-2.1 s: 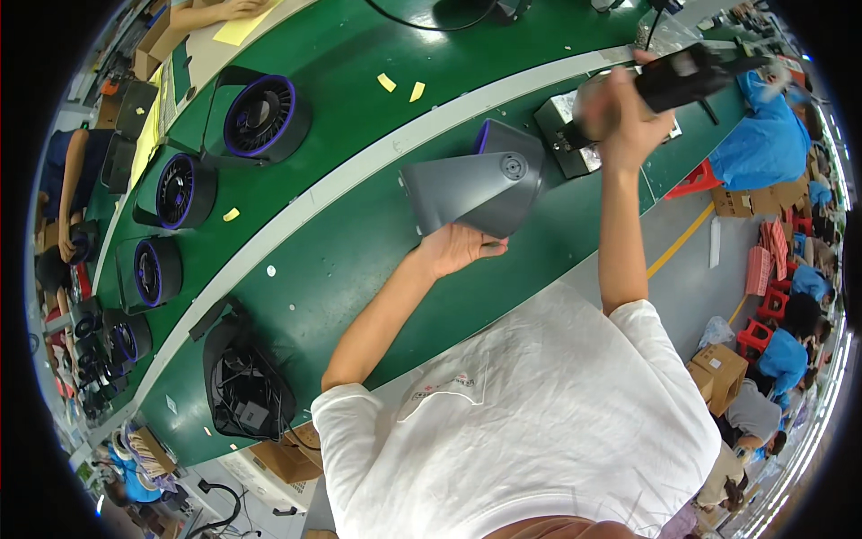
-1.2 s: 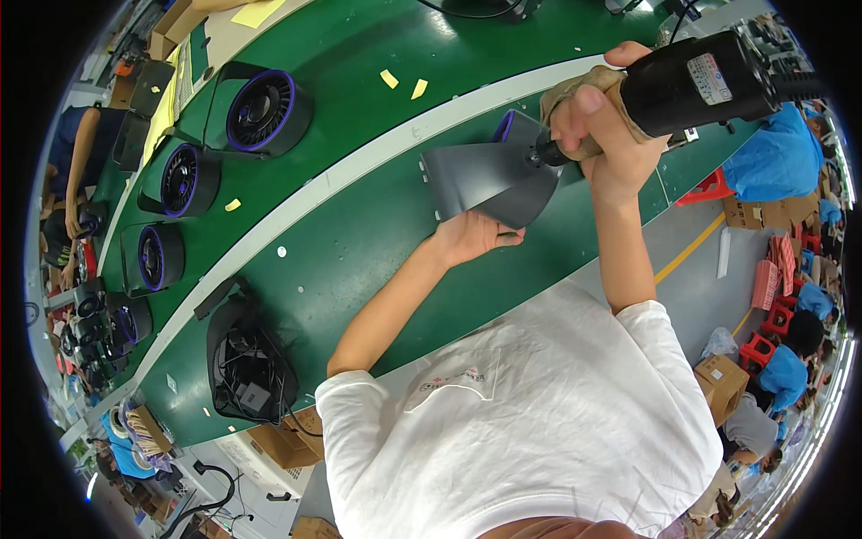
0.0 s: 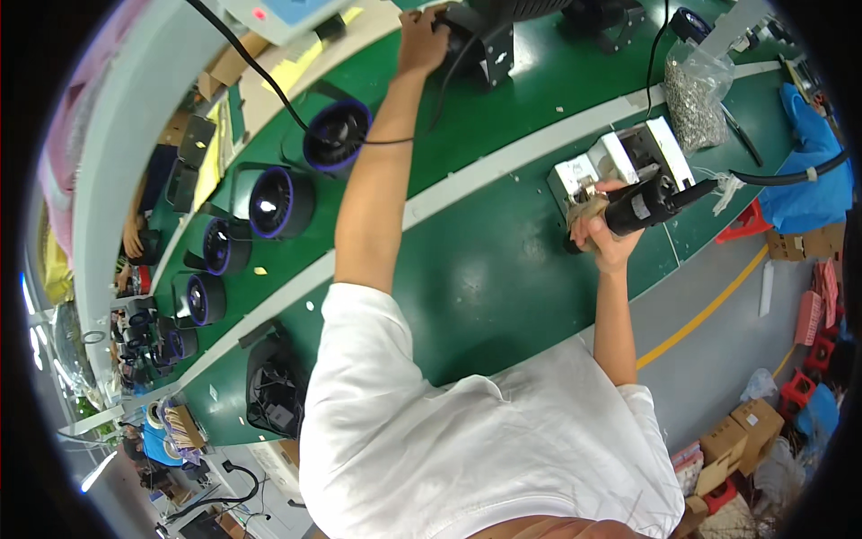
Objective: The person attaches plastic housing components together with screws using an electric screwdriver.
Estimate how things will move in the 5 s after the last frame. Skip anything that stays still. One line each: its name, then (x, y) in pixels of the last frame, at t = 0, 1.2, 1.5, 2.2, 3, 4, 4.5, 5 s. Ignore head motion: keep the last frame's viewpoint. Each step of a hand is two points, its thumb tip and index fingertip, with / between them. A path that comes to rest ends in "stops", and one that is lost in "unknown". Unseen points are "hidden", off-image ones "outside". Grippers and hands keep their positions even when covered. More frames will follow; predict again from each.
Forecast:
black electric screwdriver: (630, 210) (632, 178) (586, 196) (550, 196) (649, 160) (539, 196) (647, 167) (621, 198)
gray fan with purple ring: (474, 43) (510, 258) (512, 256) (511, 257) (502, 220) (509, 226) (435, 136) (365, 129)
left hand: (448, 28)/(440, 5) (484, 261)/(489, 236) (491, 258)/(494, 230) (489, 255)/(494, 221) (476, 234)/(523, 261) (478, 238)/(525, 263) (402, 147)/(426, 142) (385, 42)/(380, 19)
right hand: (593, 216)/(600, 183) (720, 246)/(597, 96) (697, 273)/(535, 138) (630, 278)/(500, 151) (689, 195)/(629, 122) (631, 277)/(490, 153) (696, 205)/(619, 143) (646, 222)/(588, 179)

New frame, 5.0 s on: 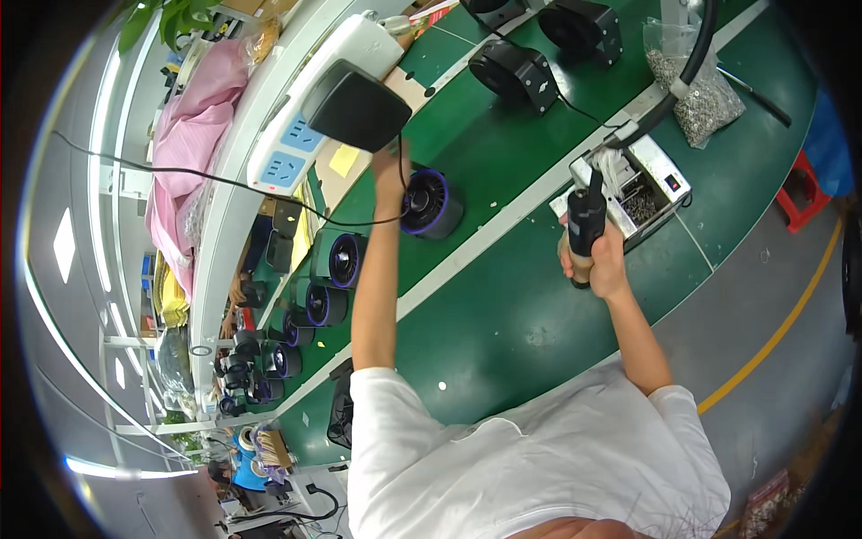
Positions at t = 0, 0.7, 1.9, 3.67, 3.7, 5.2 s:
black electric screwdriver: (585, 226) (589, 241) (571, 191) (557, 194) (542, 201) (457, 281)
gray fan with purple ring: (513, 73) (503, 86) (533, 289) (546, 264) stops
left hand: (400, 146)/(389, 128) (476, 86)/(458, 69) (519, 295)/(505, 265) (517, 283)/(545, 296) stops
right hand: (601, 241)/(561, 218) (607, 257)/(566, 234) (597, 210)/(553, 143) (575, 219)/(533, 154) (565, 228)/(517, 152) (505, 350)/(434, 247)

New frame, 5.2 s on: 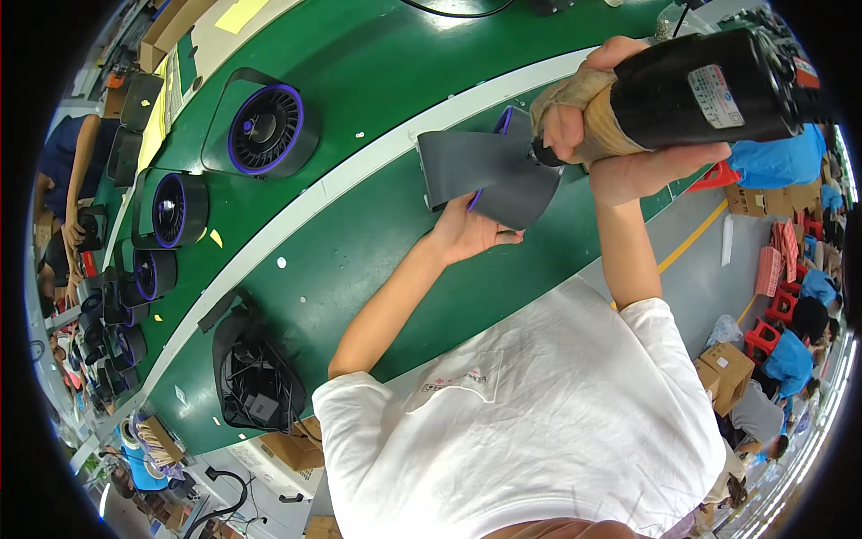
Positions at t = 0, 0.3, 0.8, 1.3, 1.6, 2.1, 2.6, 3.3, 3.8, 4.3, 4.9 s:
black electric screwdriver: (660, 100) (674, 105) (630, 111) (616, 121) (620, 116) (683, 90) (671, 85) (737, 105) (673, 100) (707, 101) (659, 99)
gray fan with purple ring: (493, 170) (486, 157) (349, 51) (306, 74) stops
gray fan with purple ring: hidden hidden outside outside outside (513, 116) (513, 193) (516, 196) (521, 194) (515, 196) (512, 200)
left hand: (478, 174)/(521, 188) (464, 161)/(505, 170) (297, 10)/(302, 13) outside outside (473, 120)/(468, 82) (510, 192)/(521, 152) (518, 193)/(530, 150) (519, 192)/(529, 150) (520, 189)/(530, 147) (523, 188)/(534, 143)
right hand: (745, 181)/(595, 53) (753, 172)/(611, 55) (669, 129)/(591, 97) (656, 136)/(575, 112) (656, 130)/(578, 107) (727, 120)/(658, 60) (737, 120)/(640, 28) (765, 142)/(751, 75) (708, 139)/(658, 68) (781, 161)/(684, 32) (748, 178)/(608, 56)

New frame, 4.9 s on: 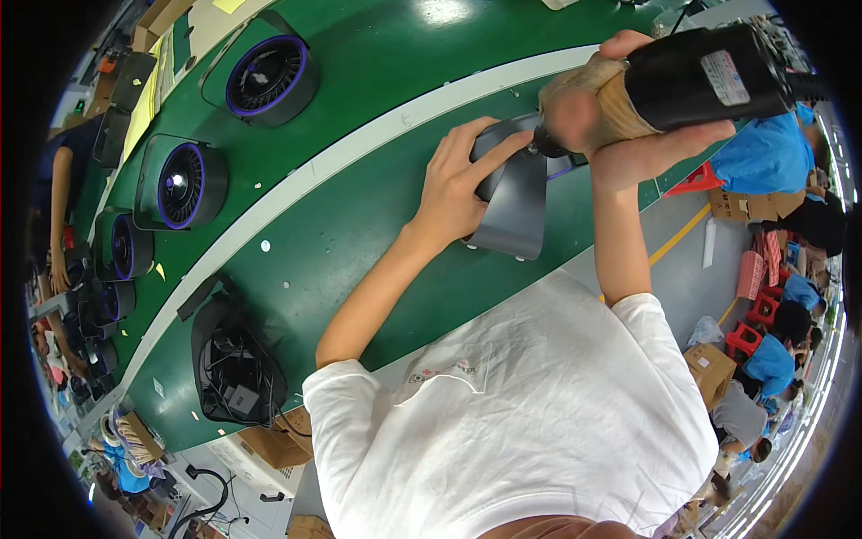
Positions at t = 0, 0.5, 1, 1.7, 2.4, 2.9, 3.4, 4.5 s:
black electric screwdriver: (660, 89) (716, 101) (665, 76) (682, 82) (668, 87) (609, 115) (622, 118) (672, 81)
gray fan with purple ring: (512, 186) (495, 171) (487, 158) (495, 155) (415, 81) (304, 64) stops
cream white fan: outside outside outside outside outside outside outside (500, 160)
left hand: (515, 181)/(529, 133) (481, 144)/(474, 120) (469, 161)/(515, 182) (482, 161)/(522, 186) (387, 65)/(408, 71) outside outside (492, 165)/(510, 128)
right hand: (744, 164)/(612, 47) (754, 144)/(678, 53) (724, 107)/(645, 40) (757, 150)/(633, 31) (721, 130)/(626, 52) (638, 138)/(565, 99) (649, 135)/(576, 100) (727, 118)/(640, 37)

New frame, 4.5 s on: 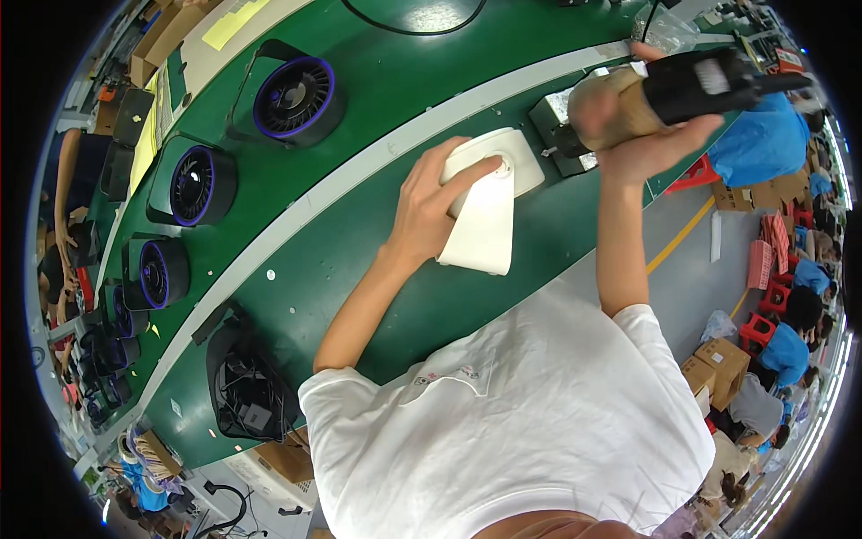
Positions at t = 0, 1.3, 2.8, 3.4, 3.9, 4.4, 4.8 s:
black electric screwdriver: (663, 94) (676, 107) (626, 113) (647, 137) (602, 125) (606, 152) (611, 153)
cream white fan: (488, 197) (476, 190) (471, 192) (462, 178) (311, 101) stops
left hand: (484, 197)/(497, 160) (473, 183)/(458, 135) (454, 188)/(502, 210) (425, 176)/(475, 182) (254, 53)/(253, 41) outside outside
right hand: (724, 131)/(625, 47) (733, 159)/(622, 59) (724, 173)/(561, 78) (729, 177)/(600, 74) (642, 148)/(570, 111) (639, 171)/(562, 132) (642, 174)/(570, 128)

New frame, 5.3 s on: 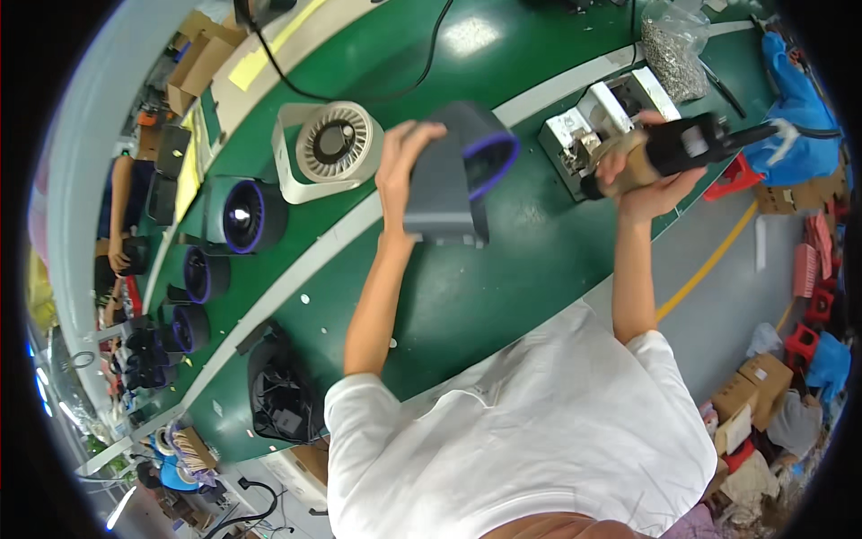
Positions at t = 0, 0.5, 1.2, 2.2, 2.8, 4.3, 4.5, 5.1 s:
black electric screwdriver: (663, 150) (625, 110) (624, 134) (641, 89) (648, 79) (643, 111) (615, 114) (608, 149)
gray fan with purple ring: (458, 172) (476, 258) (492, 251) (520, 204) (510, 192) (462, 79) (346, 106) (464, 31)
left hand: (443, 149)/(433, 120) (490, 241)/(489, 211) (503, 235)/(506, 203) (497, 198)/(525, 196) (499, 200)/(540, 211) (421, 86)/(422, 87) (302, 74)/(299, 67) outside
right hand: (708, 169)/(635, 109) (669, 136)/(607, 76) (730, 192)/(566, 73) (679, 109)/(623, 59) (720, 81)/(602, 36) (681, 117)/(615, 99) (665, 130)/(598, 114) (629, 159)/(580, 131)

